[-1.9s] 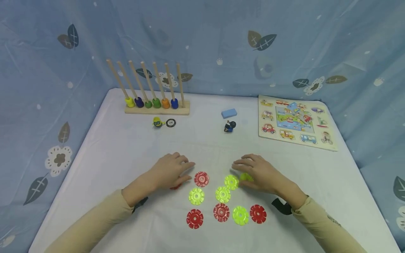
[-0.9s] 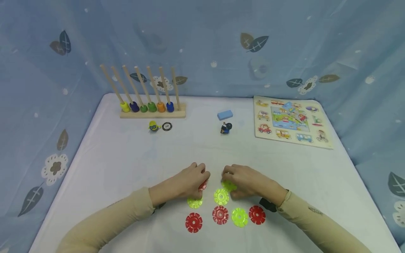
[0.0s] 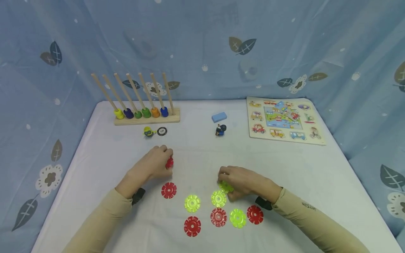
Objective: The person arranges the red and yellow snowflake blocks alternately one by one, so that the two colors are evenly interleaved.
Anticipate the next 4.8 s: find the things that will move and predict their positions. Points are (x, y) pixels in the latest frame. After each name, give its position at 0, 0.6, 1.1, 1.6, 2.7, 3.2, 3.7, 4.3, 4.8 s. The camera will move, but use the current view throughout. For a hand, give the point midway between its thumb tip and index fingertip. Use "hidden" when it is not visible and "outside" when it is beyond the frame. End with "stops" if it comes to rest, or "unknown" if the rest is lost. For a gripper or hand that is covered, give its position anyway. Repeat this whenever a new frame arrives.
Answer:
yellow snowflake block: (226, 187) (227, 187) (225, 176) (198, 158) (178, 157) stops
right hand: (224, 191) (226, 192) (223, 181) (196, 162) (178, 159) (215, 157) (237, 185) (251, 221) (251, 216)

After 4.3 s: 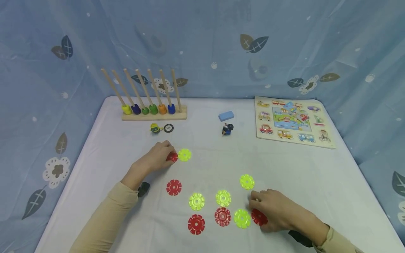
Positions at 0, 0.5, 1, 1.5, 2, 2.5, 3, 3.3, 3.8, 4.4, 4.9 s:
red snowflake block: (259, 217) (258, 214) (234, 180) (207, 159) (197, 156) stops
right hand: (256, 222) (256, 217) (232, 185) (207, 162) (196, 158) (195, 156) (213, 159) (232, 168) (244, 187) stops

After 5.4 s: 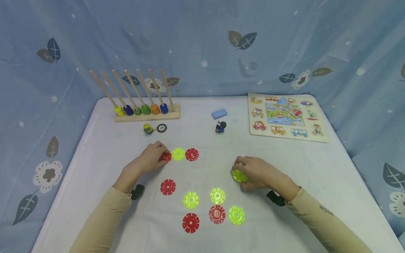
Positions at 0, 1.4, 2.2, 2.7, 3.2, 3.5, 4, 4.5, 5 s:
yellow snowflake block: (239, 175) (205, 155) stops
red snowflake block: (217, 214) (217, 214) (217, 214) (217, 218) (216, 220) (215, 220) (223, 188) (223, 158) (219, 154)
right hand: (238, 179) (205, 157) (210, 190) (214, 221) (216, 224) (215, 223) (221, 192) (221, 163) (218, 157)

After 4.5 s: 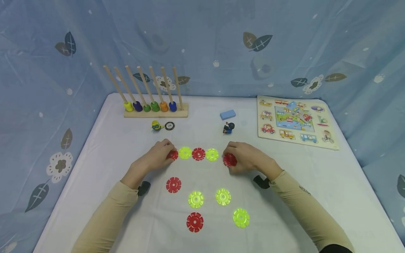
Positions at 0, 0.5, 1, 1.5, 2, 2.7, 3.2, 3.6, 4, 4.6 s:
yellow snowflake block: (223, 197) (223, 197) (223, 197) (223, 197) (223, 197) (221, 205) (221, 204) (230, 182) (239, 166) (239, 156)
right hand: (228, 164) (225, 158) (224, 159) (224, 163) (221, 192) (219, 210) (220, 208) (230, 185) (239, 169) (239, 160)

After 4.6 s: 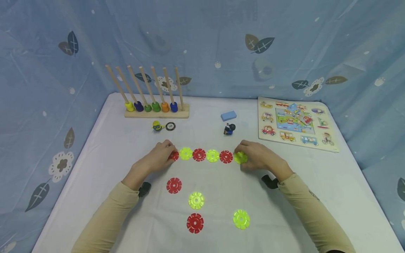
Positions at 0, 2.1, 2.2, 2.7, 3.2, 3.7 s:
red snowflake block: (195, 223) (195, 223) (195, 223) (195, 223) (194, 231) (194, 233)
right hand: (240, 161) (213, 192) (211, 198) (198, 219) (195, 234) (195, 234)

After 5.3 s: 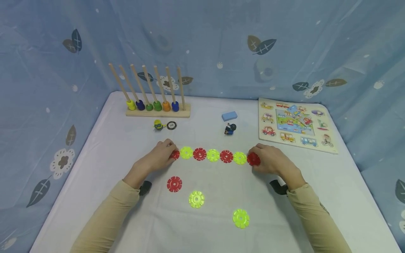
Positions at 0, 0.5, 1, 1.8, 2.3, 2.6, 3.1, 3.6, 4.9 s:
yellow snowflake block: (241, 219) (241, 219) (241, 219) (241, 219) (239, 221) (239, 220) (248, 195) (264, 169) (268, 162)
right hand: (254, 162) (254, 161) (253, 164) (237, 219) (236, 224) (237, 224) (246, 198) (263, 173) (267, 166)

